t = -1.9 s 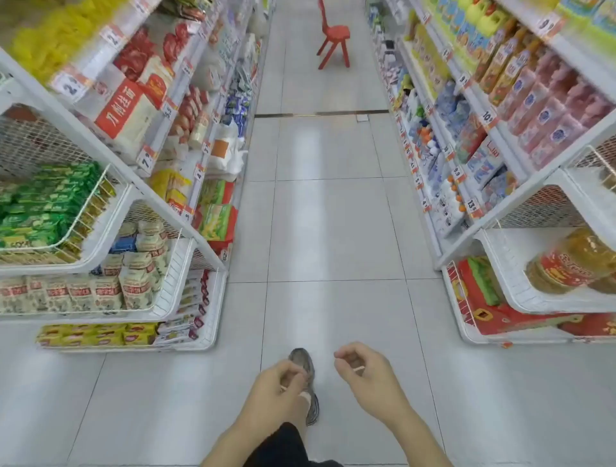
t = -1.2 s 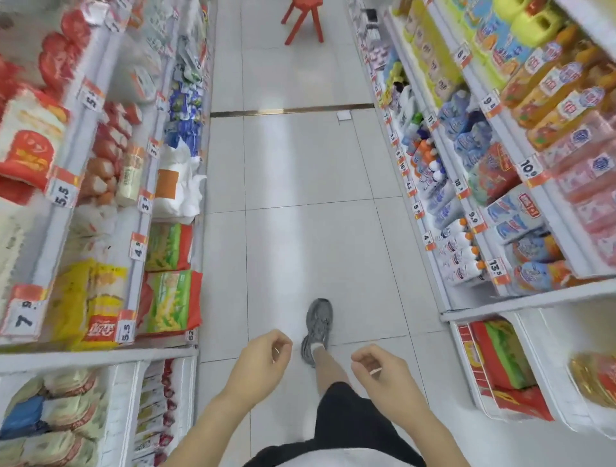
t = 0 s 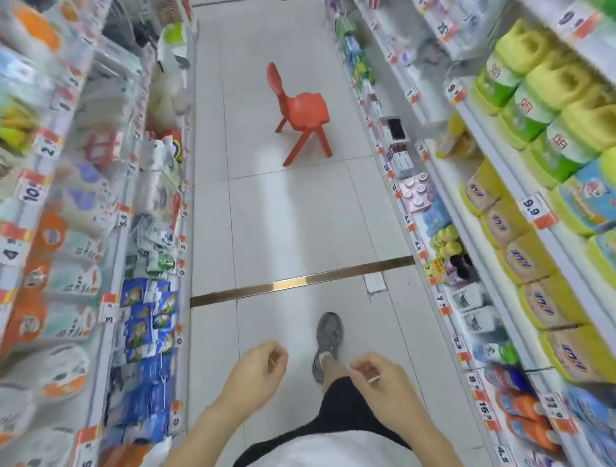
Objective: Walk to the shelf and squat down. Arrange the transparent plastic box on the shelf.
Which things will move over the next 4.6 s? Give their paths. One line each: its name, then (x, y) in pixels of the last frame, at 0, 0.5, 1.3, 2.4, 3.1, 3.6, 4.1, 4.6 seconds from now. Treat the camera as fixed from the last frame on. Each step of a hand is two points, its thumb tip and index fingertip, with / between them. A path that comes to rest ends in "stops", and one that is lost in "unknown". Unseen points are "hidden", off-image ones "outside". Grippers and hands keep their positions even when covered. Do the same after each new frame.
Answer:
clear floss box with red and blue label: hidden hidden hidden hidden (393, 41) (394, 40) (397, 20) (396, 36)
clear floss box with red and blue label: hidden hidden hidden (411, 61) (411, 61) (406, 55) (402, 45) (402, 32)
left hand: (284, 359)/(288, 363) (298, 131)/(297, 139) outside (385, 39)/(391, 37) (392, 43)/(401, 38) (391, 45)/(401, 36) (398, 26)/(399, 17) (393, 44)/(403, 34)
right hand: (352, 372)/(350, 374) (329, 113)/(327, 113) outside (390, 42)/(395, 39) (398, 44)/(410, 41) (400, 50)/(409, 44) (400, 46)/(402, 39) (394, 42)/(402, 38)

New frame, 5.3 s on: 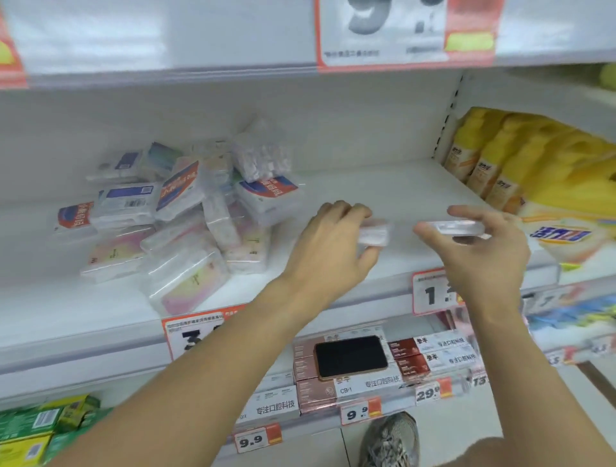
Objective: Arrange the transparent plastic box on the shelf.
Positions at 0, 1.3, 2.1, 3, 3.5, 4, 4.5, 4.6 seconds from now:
clear floss box with red and blue label: (371, 233) (411, 250) stops
clear box with blue-green label: hidden (288, 265) (238, 287) stops
clear box with pink-yellow label: (186, 277) (187, 274) (125, 292) stops
clear floss box with red and blue label: (180, 189) (180, 189) (180, 189) (179, 178) (167, 194) (212, 196) (225, 199) (225, 200)
clear floss box with red and blue label: (126, 204) (126, 204) (126, 204) hidden hidden (123, 206) (101, 197) (109, 198)
clear box with blue-green label: hidden hidden (204, 218) (229, 234) (230, 244) stops
left hand: (372, 244)/(365, 219) (189, 293)/(178, 245) (118, 320)/(128, 256) (149, 165)/(159, 179) (122, 184)/(142, 180) (136, 211)/(119, 172) (46, 170)/(68, 188) (19, 152)/(82, 213)
right hand: (420, 220)/(446, 205) (259, 288)/(281, 243) (183, 238)/(211, 189) (238, 236)/(229, 221) (191, 218)/(217, 176) (217, 225)/(235, 172) (239, 211)/(259, 161) (243, 211)/(260, 170)

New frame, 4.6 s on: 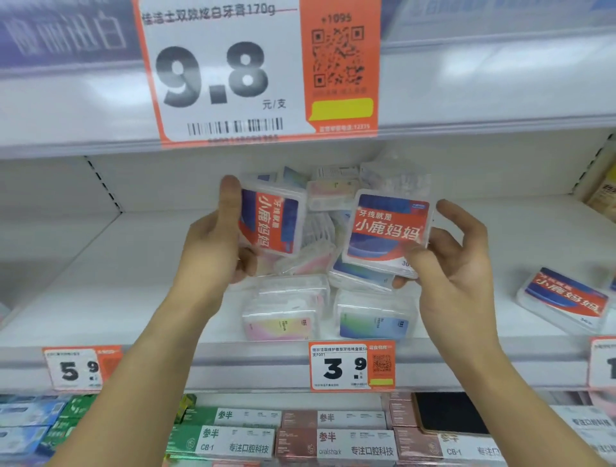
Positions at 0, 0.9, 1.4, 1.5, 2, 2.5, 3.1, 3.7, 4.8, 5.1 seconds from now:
clear floss box with red and blue label: (388, 232) outside outside stops
clear floss box with red and blue label: (270, 220) (553, 265) (565, 277) stops
clear box with blue-green label: (363, 273) (363, 273) (363, 273) (363, 273) (369, 276) (345, 269) stops
clear multipack with purple label: (395, 176) (395, 176) (395, 176) (395, 176) (395, 176) (331, 208) (148, 293) (80, 305) stops
clear floss box with red and blue label: (398, 219) (398, 219) (398, 219) (398, 219) (398, 219) (398, 219) (398, 219) hidden (435, 224) (427, 230)
clear floss box with red and blue label: hidden (389, 239) (389, 239) (389, 239) (389, 239) hidden hidden hidden (385, 242) (371, 250)
left hand: (227, 178)/(254, 232) (573, 273)/(522, 257) (441, 262)/(417, 242) (405, 278)/(385, 254) (382, 280)/(376, 256) (325, 202)/(289, 182) (134, 310)/(127, 281) (156, 272)/(143, 259) (391, 270)/(375, 213) (386, 267)/(368, 237)
right hand: (409, 246)/(434, 206) outside (480, 251)/(478, 224) (426, 250)/(428, 218) (383, 198)/(435, 159) (354, 200)/(358, 186) (268, 260)/(267, 258) (301, 226)/(306, 212) (454, 275)/(424, 206) (438, 266)/(411, 217)

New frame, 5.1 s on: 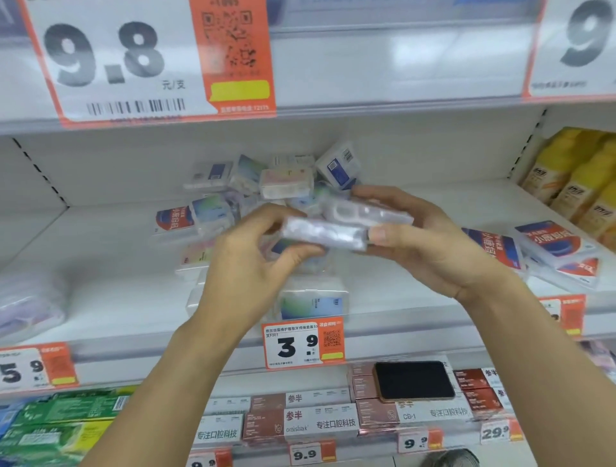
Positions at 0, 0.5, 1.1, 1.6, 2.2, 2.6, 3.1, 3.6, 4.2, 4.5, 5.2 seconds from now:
clear floss box with red and blue label: (368, 212) (488, 219) (564, 229) hidden hidden hidden hidden hidden hidden hidden (557, 224)
clear floss box with red and blue label: (324, 234) (394, 245) (500, 235) hidden hidden hidden hidden hidden hidden hidden hidden
clear floss box with red and blue label: (174, 221) (174, 221) (174, 221) (174, 221) (174, 221) (166, 251) (140, 231) (162, 221) (401, 221) (486, 250) (474, 255)
clear floss box with red and blue label: (209, 175) (209, 175) (209, 175) (209, 175) (209, 175) (209, 175) (203, 180) (215, 199) (449, 214) (536, 211) (487, 206)
left hand: (324, 246)/(309, 220) (405, 221)/(380, 199) (535, 258)/(478, 201) (425, 218)/(420, 216) (193, 217)/(202, 225) (177, 245)/(164, 219) (118, 205)/(121, 198) (141, 192)/(145, 185) (393, 205)/(391, 183) (497, 252)/(465, 233) (329, 269)/(319, 231)
right hand: (371, 243)/(351, 199) (456, 241)/(491, 176) (537, 235)/(564, 217) (484, 199)/(485, 189) (224, 264)/(230, 236) (199, 203)/(200, 183) (188, 191)/(197, 178) (210, 165)/(203, 175) (425, 215)/(463, 179) (546, 214)/(593, 186) (415, 229)/(414, 221)

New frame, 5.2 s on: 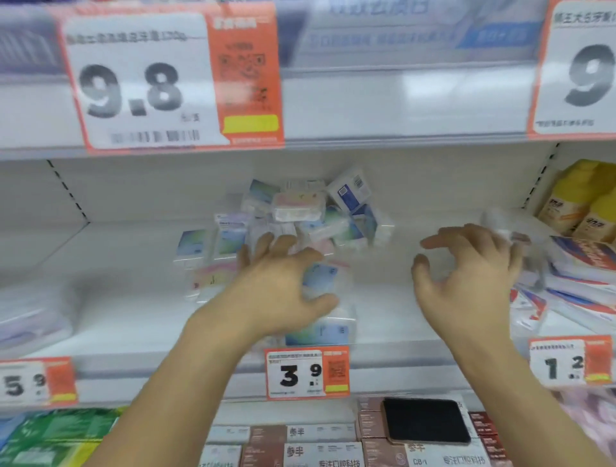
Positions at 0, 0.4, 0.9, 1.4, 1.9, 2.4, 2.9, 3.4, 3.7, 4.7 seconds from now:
clear box with blue-green label: (323, 279) (307, 276) (290, 285) (289, 283) (297, 291) stops
clear multipack with purple label: (272, 234) (272, 234) (272, 234) (272, 234) (265, 236) (263, 233) (197, 245) (140, 255) (140, 251) (36, 264)
clear multipack with purple label: (234, 221) (234, 221) (234, 221) (234, 221) (234, 221) (234, 221) (235, 221) (236, 220) (248, 226) (102, 283)
left hand: (335, 295)/(326, 255) (302, 292)/(291, 272) (288, 294)/(291, 264) (278, 284)/(275, 252) (257, 266)/(260, 260) (236, 247)/(239, 238) (200, 252)/(168, 218) (124, 244)/(65, 215) (122, 241)/(85, 218) outside
right hand: (424, 258)/(423, 249) (335, 245)/(332, 238) (303, 217)/(311, 188) (259, 231)/(259, 195) (258, 260)/(271, 217) (264, 253)/(273, 219) (221, 235)/(196, 201) (250, 232)/(238, 198) (249, 241)/(236, 197) (39, 271)/(88, 266)

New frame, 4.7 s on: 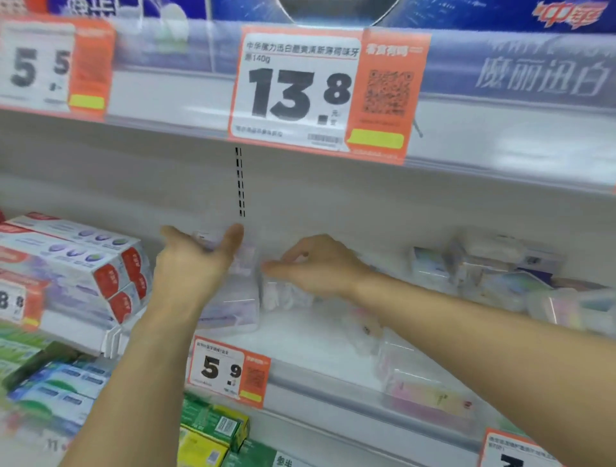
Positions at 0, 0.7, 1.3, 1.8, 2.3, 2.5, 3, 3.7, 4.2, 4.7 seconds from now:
clear box with pink-yellow label: (428, 383) (428, 383) (428, 383) (418, 363) (410, 366) (415, 369) hidden hidden hidden hidden
clear multipack with purple label: (229, 252) (245, 252) (245, 252) (245, 252) (245, 252) (245, 252) (245, 252) hidden hidden hidden
clear multipack with purple label: (287, 287) (266, 296) (266, 296) (266, 296) (266, 296) (266, 296) (266, 296) (266, 296) (266, 296) hidden
clear box with pink-yellow label: (364, 329) (364, 329) (364, 329) (413, 328) (405, 321) hidden hidden hidden hidden hidden
clear box with pink-yellow label: (493, 259) (493, 259) (493, 259) (493, 259) (493, 259) (572, 334) (544, 304) (476, 316) hidden hidden
clear floss box with red and blue label: hidden hidden hidden hidden outside outside outside (615, 356) outside hidden
left hand: (242, 221)/(198, 240) (218, 242)/(195, 226) (391, 310)/(385, 299) (455, 352)/(419, 312) (461, 359)/(419, 298) (486, 331)/(429, 293) (572, 390)/(515, 311) (570, 353)/(517, 295) outside/(597, 295) (573, 334)/(562, 308)
right hand: (264, 266)/(286, 269) (338, 246)/(334, 239) (363, 286)/(355, 266) (572, 387)/(529, 310) (547, 426)/(545, 320) (574, 363)/(581, 301) (573, 316)/(596, 293) (605, 378)/outside outside outside

